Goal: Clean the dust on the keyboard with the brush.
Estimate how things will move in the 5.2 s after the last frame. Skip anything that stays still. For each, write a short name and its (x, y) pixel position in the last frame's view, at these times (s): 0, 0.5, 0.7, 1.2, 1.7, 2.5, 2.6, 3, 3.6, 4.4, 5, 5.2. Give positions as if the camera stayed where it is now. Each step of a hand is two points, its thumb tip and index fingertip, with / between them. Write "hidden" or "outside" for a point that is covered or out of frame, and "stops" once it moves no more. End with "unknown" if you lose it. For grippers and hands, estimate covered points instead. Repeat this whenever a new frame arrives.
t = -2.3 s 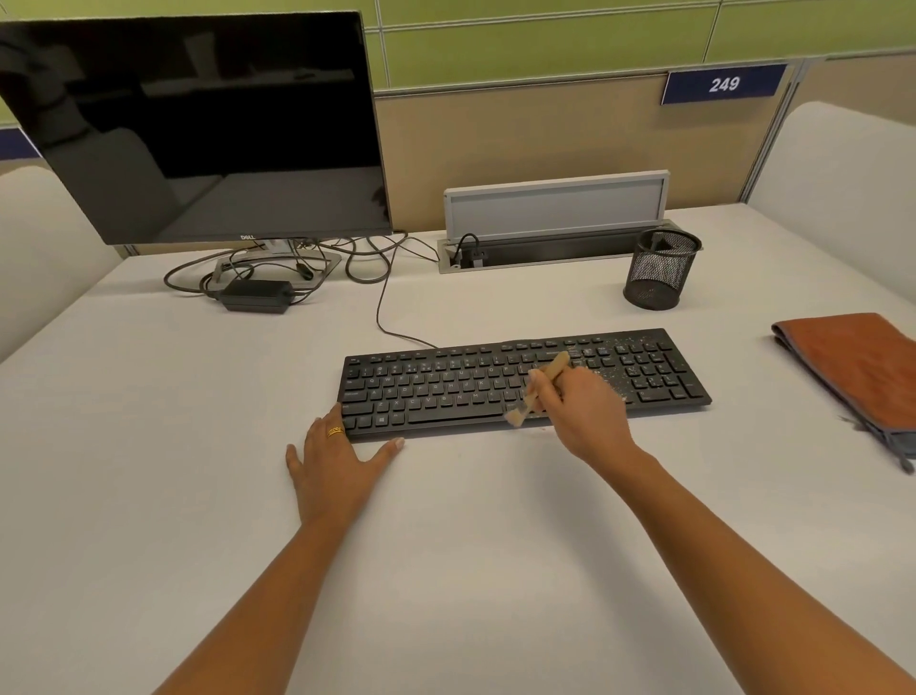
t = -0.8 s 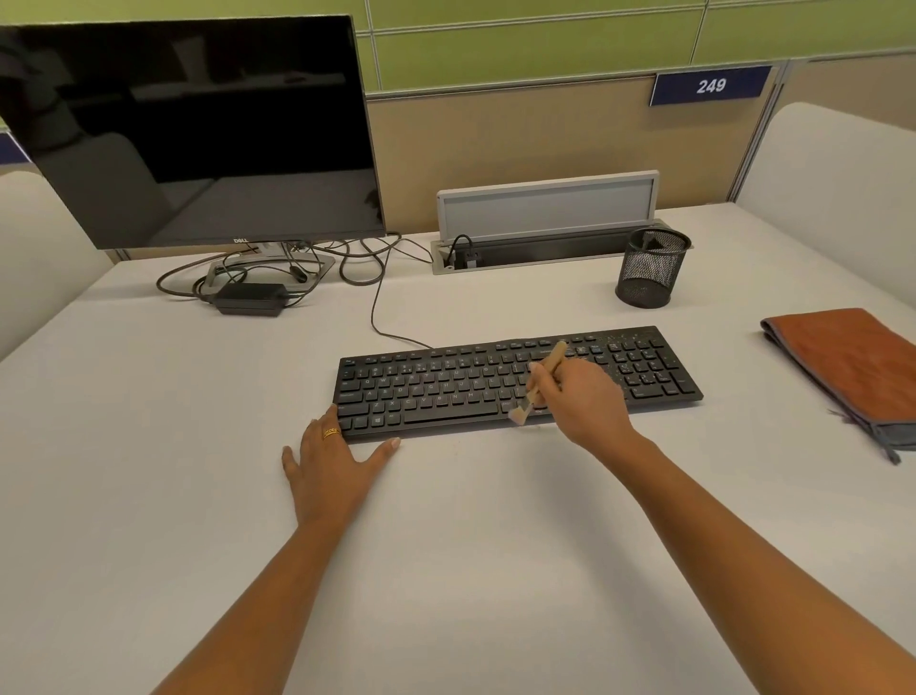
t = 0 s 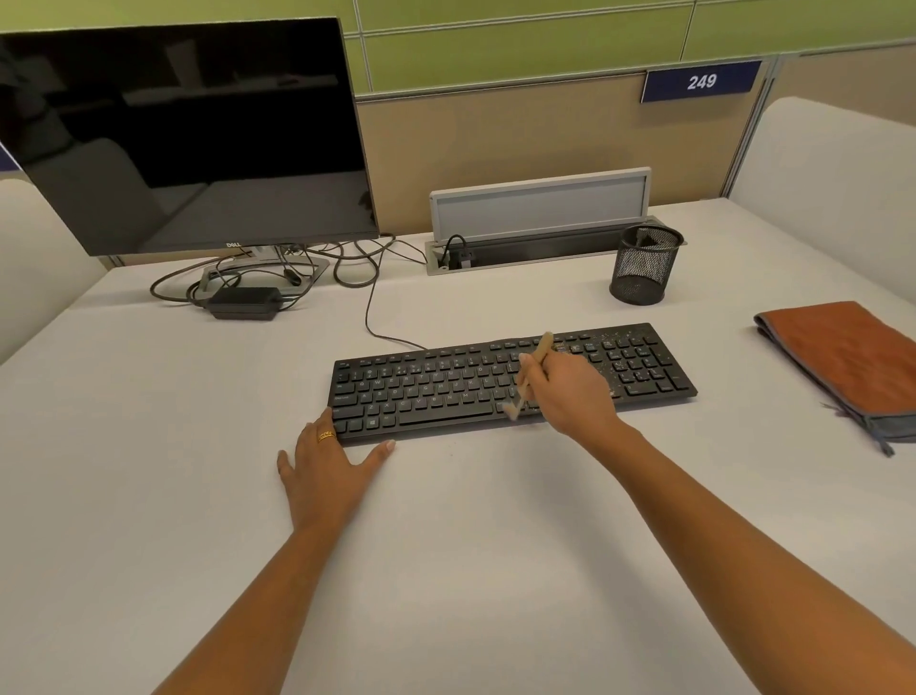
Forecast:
small wooden-handled brush: (531, 375) (541, 363) (537, 369) (546, 375) (552, 368) (558, 377) (570, 369) (567, 364) (568, 372) (579, 377) (601, 365) (573, 381)
left hand: (385, 437)/(326, 406) (386, 436)/(326, 405) (385, 435)/(325, 404) (385, 436)/(326, 405) (384, 436)/(325, 406) (384, 437)/(328, 406) (384, 436)/(328, 406) (390, 439)/(333, 401) (394, 438)/(346, 399) (506, 412)/(464, 368) (498, 416)/(463, 370) (498, 411)/(462, 370)
right hand: (525, 347)/(523, 377) (536, 342)/(531, 371) (526, 356)/(527, 379) (537, 354)/(539, 385) (548, 345)/(543, 377) (551, 359)/(544, 390) (562, 350)/(565, 386) (561, 347)/(556, 386) (563, 346)/(559, 379) (572, 359)/(565, 391) (598, 344)/(591, 379) (558, 368)/(550, 395)

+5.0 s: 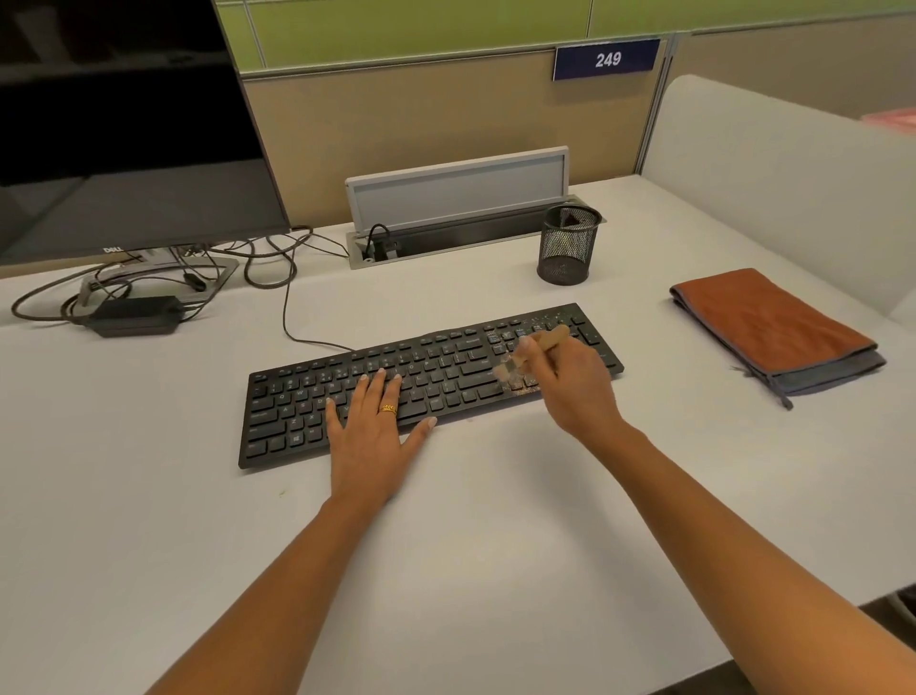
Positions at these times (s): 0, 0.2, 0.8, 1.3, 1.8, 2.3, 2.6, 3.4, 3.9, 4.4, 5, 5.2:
small wooden-handled brush: (531, 353) (505, 371) (511, 351) (531, 365) (542, 349) (536, 362) (548, 358) (501, 314) (521, 305) (514, 292) (530, 292) (516, 287)
left hand: (433, 416)/(394, 370) (433, 409)/(393, 369) (428, 411)/(392, 368) (434, 411)/(394, 370) (433, 410)/(391, 370) (429, 409)/(392, 369) (431, 411)/(391, 370) (478, 387)/(436, 353) (480, 384)/(436, 349) (475, 384)/(435, 349) stops
right hand: (526, 331)/(523, 367) (489, 360)/(484, 387) (500, 333)/(507, 370) (520, 341)/(524, 371) (536, 328)/(534, 360) (528, 343)/(531, 376) (541, 336)/(539, 344) (499, 298)/(492, 308) (524, 284)/(520, 304) (514, 267)/(509, 290) (528, 266)/(526, 289) (517, 263)/(508, 287)

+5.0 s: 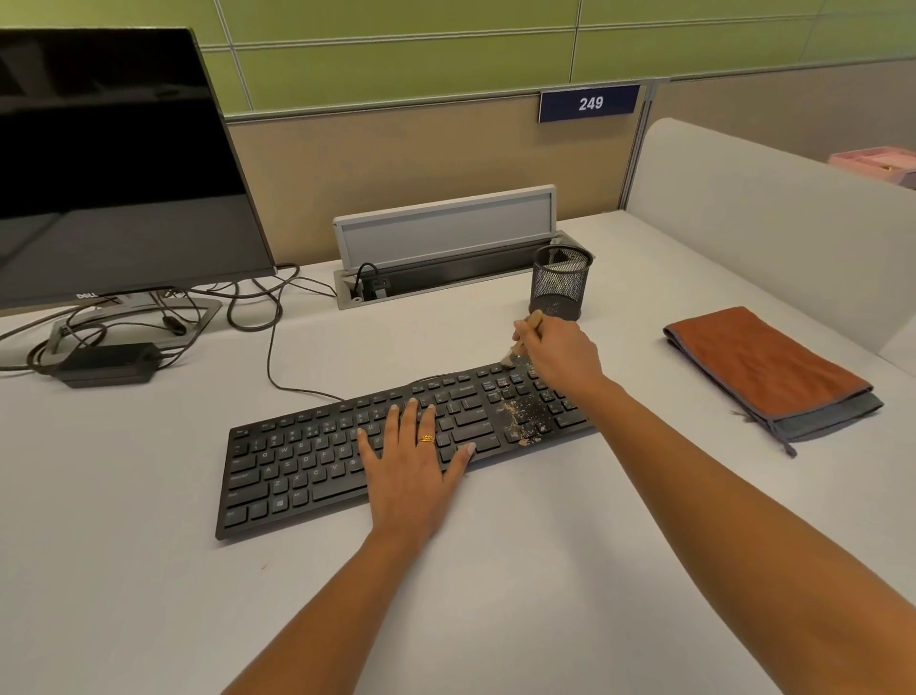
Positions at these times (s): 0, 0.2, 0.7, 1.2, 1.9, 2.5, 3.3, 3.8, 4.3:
small wooden-handled brush: (524, 338) (510, 333) (537, 329) (556, 336) (601, 326) (543, 342) (571, 322) (586, 329) (582, 328)
right hand: (522, 313)/(520, 333) (511, 310)/(501, 333) (539, 307)/(534, 327) (560, 314)/(555, 335) (604, 303)/(599, 322) (547, 317)/(535, 342) (570, 298)/(559, 322) (586, 308)/(580, 334) (583, 307)/(577, 332)

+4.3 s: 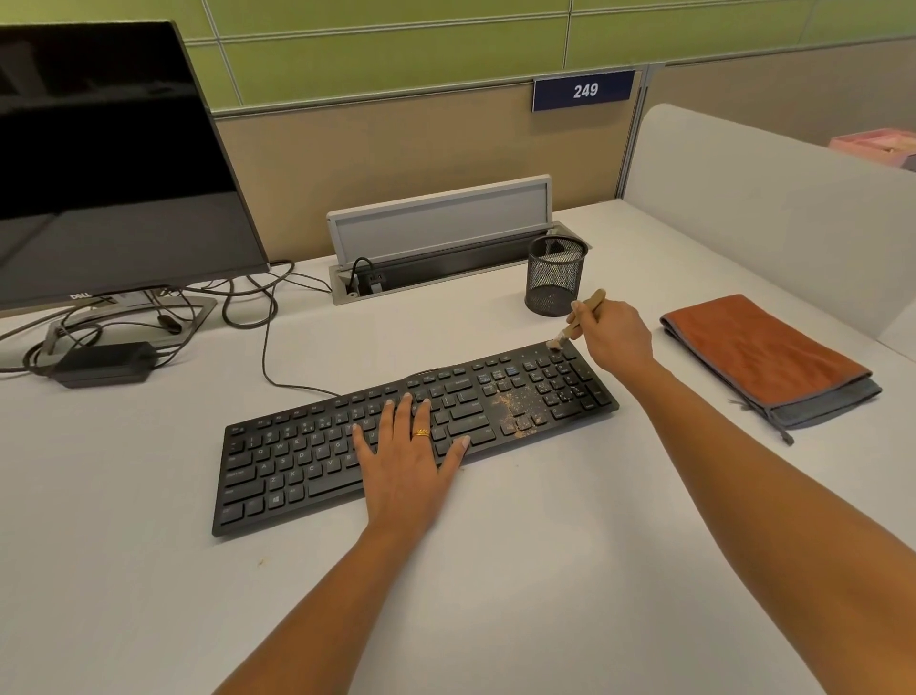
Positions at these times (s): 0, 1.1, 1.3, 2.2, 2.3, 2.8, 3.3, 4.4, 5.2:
small wooden-handled brush: (577, 320) (547, 333) (540, 332) (515, 326) (518, 331) (506, 331) (485, 342) (498, 332) (525, 338)
right hand: (577, 298)/(572, 323) (551, 302)/(541, 334) (544, 305)/(537, 334) (512, 303)/(507, 328) (515, 305)/(512, 331) (502, 302)/(498, 329) (473, 329)/(478, 349) (482, 312)/(487, 339) (521, 315)/(515, 342)

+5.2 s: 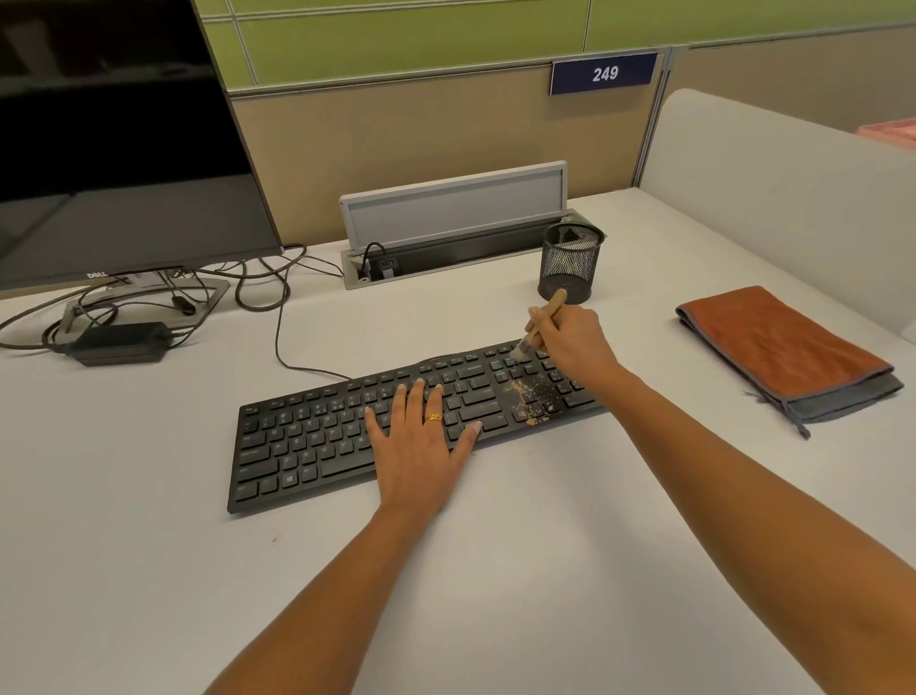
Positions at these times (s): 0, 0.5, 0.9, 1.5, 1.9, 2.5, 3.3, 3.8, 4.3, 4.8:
small wooden-handled brush: (540, 325) (562, 330) (558, 320) (513, 342) (506, 333) (543, 325) (532, 334) (523, 327) (504, 333) (511, 344)
right hand: (536, 301)/(529, 329) (556, 300)/(552, 333) (550, 294)/(550, 327) (496, 341)/(500, 351) (490, 334)/(493, 341) (524, 312)/(541, 321) (526, 302)/(528, 328) (517, 299)/(515, 328) (494, 310)/(496, 338) (500, 314)/(510, 339)

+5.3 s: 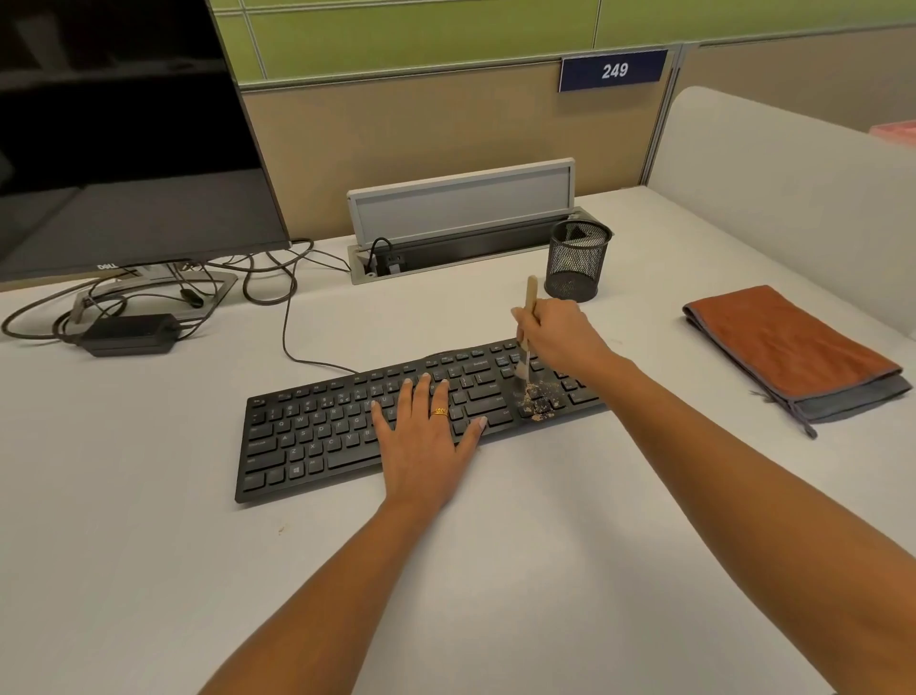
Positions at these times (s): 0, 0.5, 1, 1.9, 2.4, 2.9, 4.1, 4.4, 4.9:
right hand: (513, 300)/(519, 328) (508, 315)/(522, 330) (513, 307)/(517, 327) (500, 312)/(504, 339) (502, 318)/(508, 341) (498, 312)/(501, 338) (508, 305)/(514, 331) (504, 304)/(510, 329) (512, 302)/(522, 325)

